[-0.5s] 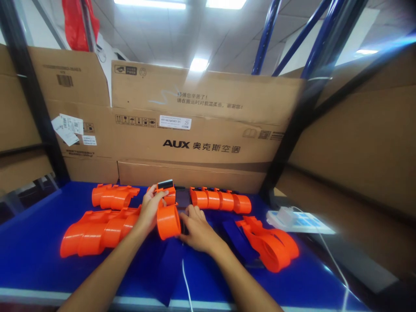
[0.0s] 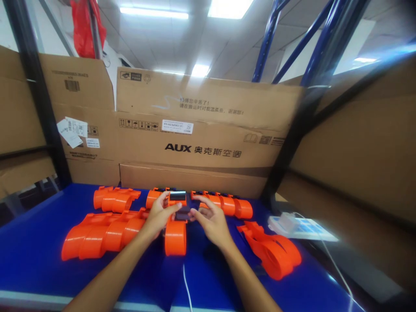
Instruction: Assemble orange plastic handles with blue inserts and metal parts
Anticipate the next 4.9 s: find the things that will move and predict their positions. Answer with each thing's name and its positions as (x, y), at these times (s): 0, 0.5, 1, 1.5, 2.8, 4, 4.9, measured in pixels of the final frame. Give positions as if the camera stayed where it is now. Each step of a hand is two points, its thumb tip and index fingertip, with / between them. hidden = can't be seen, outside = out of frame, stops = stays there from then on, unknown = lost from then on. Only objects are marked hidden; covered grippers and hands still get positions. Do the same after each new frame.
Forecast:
orange plastic handle: (175, 228) (178, 234) (178, 235) (178, 237) (171, 223) (181, 234) (193, 218)
black plastic guard: (177, 196) (182, 200) (183, 200) (184, 201) hidden hidden hidden
small blue insert: hidden (195, 202) (192, 206) (192, 208) (169, 190) (176, 199) (180, 205)
left hand: (182, 202)/(178, 194) (186, 205)/(181, 199) (186, 206)/(182, 199) (187, 208)/(183, 200) (169, 190)/(179, 197) (179, 199)/(187, 203) (184, 206)/(181, 194)
right hand: (194, 208)/(193, 197) (194, 208)/(197, 203) (193, 209)/(195, 213) (192, 214)/(195, 219) (195, 207)/(193, 208) (201, 202)/(197, 203) (197, 211)/(196, 196)

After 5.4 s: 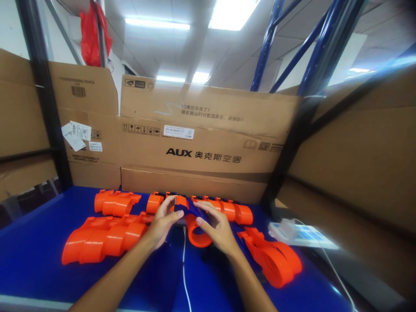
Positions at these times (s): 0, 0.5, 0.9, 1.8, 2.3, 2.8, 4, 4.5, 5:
orange plastic handle: (194, 223) (179, 211) (174, 214) (193, 212) (132, 190) hidden (142, 201) stops
orange plastic handle: (124, 205) (124, 205) (124, 205) (124, 205) (124, 205) hidden (193, 243) (172, 214) (166, 219)
black plastic guard: hidden hidden hidden (205, 185) (136, 181) hidden hidden hidden hidden
blue plastic side plate: (200, 212) (196, 220) (194, 221) (209, 203) (143, 184) hidden hidden hidden hidden
left hand: (183, 210)/(180, 198) (186, 222)/(181, 196) (185, 217)/(178, 203) (195, 222)/(191, 200) (137, 183)/(136, 182) unknown
right hand: (197, 217)/(195, 201) (191, 229)/(197, 203) (188, 231)/(193, 207) (217, 209)/(204, 196) (218, 206)/(200, 201) (219, 206)/(199, 203) (200, 206)/(195, 212) (192, 211)/(186, 208) (170, 232)/(166, 228)

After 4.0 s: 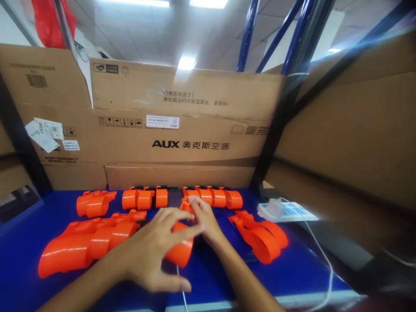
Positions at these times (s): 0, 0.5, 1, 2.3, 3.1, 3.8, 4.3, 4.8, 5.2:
orange plastic handle: (181, 236) (160, 208) (153, 214) (165, 227) (170, 228) (173, 230) (171, 229) (174, 231) (175, 235)
black plastic guard: hidden hidden hidden hidden hidden hidden hidden (190, 199) (181, 200)
thin metal blade: hidden hidden hidden (190, 191) (186, 191) (177, 193) (177, 192) (176, 194) (176, 196)
left hand: (185, 264)/(198, 221) (162, 186)/(162, 186) (154, 188)/(154, 187) (170, 197)/(171, 194) (171, 200)/(170, 192) (175, 202)/(178, 195) (174, 201)/(175, 195) (176, 203)/(174, 195) (179, 208)/(177, 197)
right hand: (189, 197)/(185, 203) (182, 202)/(176, 200) (161, 226)/(157, 223) (191, 193)/(191, 194) (192, 193)/(192, 191) (190, 197)/(186, 200) (209, 230)/(203, 222) (193, 204)/(189, 197) (187, 204)/(183, 196)

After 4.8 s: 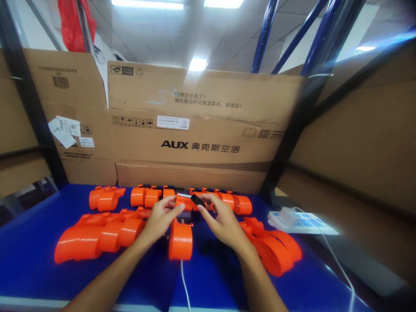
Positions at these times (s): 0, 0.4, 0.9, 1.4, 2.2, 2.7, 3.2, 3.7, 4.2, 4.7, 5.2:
black plastic guard: (198, 201) (189, 201) (183, 200) (182, 199) (183, 200) (184, 201) (185, 202) (184, 201) (178, 196) stops
small blue insert: hidden hidden hidden hidden hidden hidden hidden (195, 191) (191, 195) (191, 197) (188, 202)
right hand: (201, 207)/(197, 199) (195, 206)/(191, 198) (203, 204)/(197, 199) (205, 223)/(200, 222) (208, 225)/(205, 220) (204, 232)/(201, 226) (194, 207)/(194, 205) (197, 190)/(196, 186) (193, 198)/(196, 193) (190, 201)/(194, 200) (189, 205)/(192, 207)

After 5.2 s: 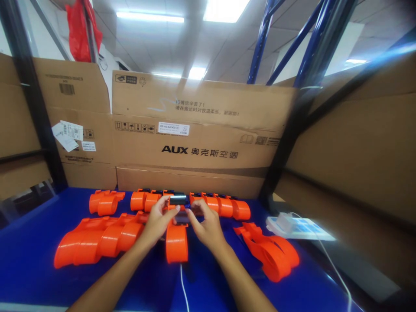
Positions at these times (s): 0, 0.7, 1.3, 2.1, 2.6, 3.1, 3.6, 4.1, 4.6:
orange plastic handle: (177, 235) (177, 236) (182, 240) (165, 220) (164, 222) (166, 223) (177, 231) (186, 222) (189, 218)
small blue insert: (188, 206) (188, 208) (189, 207) (160, 188) (157, 189) (161, 190) (174, 200) stops
left hand: (181, 205)/(178, 198) (181, 207)/(179, 199) (188, 216)/(186, 200) (162, 190)/(171, 193) (158, 189)/(168, 192) (161, 190)/(170, 194) (174, 199)/(181, 198) (175, 203)/(173, 193) (176, 203)/(171, 191)
right hand: (189, 209)/(191, 211) (188, 212)/(191, 218) (192, 204)/(191, 196) (184, 217)/(186, 221) (185, 263)/(177, 264) (190, 226)/(188, 228) (191, 203)/(188, 194) (195, 204)/(193, 193) (193, 209)/(191, 197)

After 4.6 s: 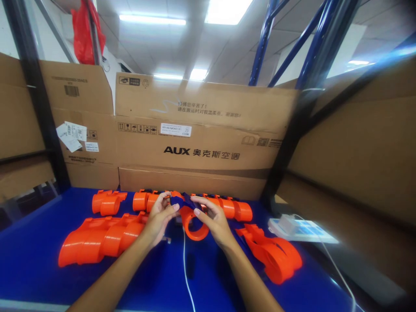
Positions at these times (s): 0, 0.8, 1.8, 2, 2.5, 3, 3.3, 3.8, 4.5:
orange plastic handle: (191, 218) (172, 204) (189, 211) (173, 202) (125, 190) (125, 202) stops
orange plastic handle: (111, 205) (111, 205) (111, 205) (111, 205) (111, 205) (111, 205) (111, 205) (114, 179) (192, 222)
blue plastic side plate: (193, 205) (191, 213) (199, 194) (185, 188) (134, 183) hidden hidden hidden hidden
left hand: (178, 204)/(173, 192) (179, 209)/(171, 192) (194, 223)/(189, 196) (172, 200)/(171, 190) (133, 185)/(125, 186) (122, 188)/(116, 189) (118, 197)/(113, 195) (111, 171)/(101, 171) (189, 219)/(187, 203)
right hand: (196, 209)/(193, 198) (187, 223)/(189, 198) (207, 205)/(197, 192) (211, 203)/(196, 191) (217, 199)/(195, 199) (221, 199)/(198, 200) (220, 198)/(197, 201) (217, 199)/(197, 201) (199, 199)/(194, 207)

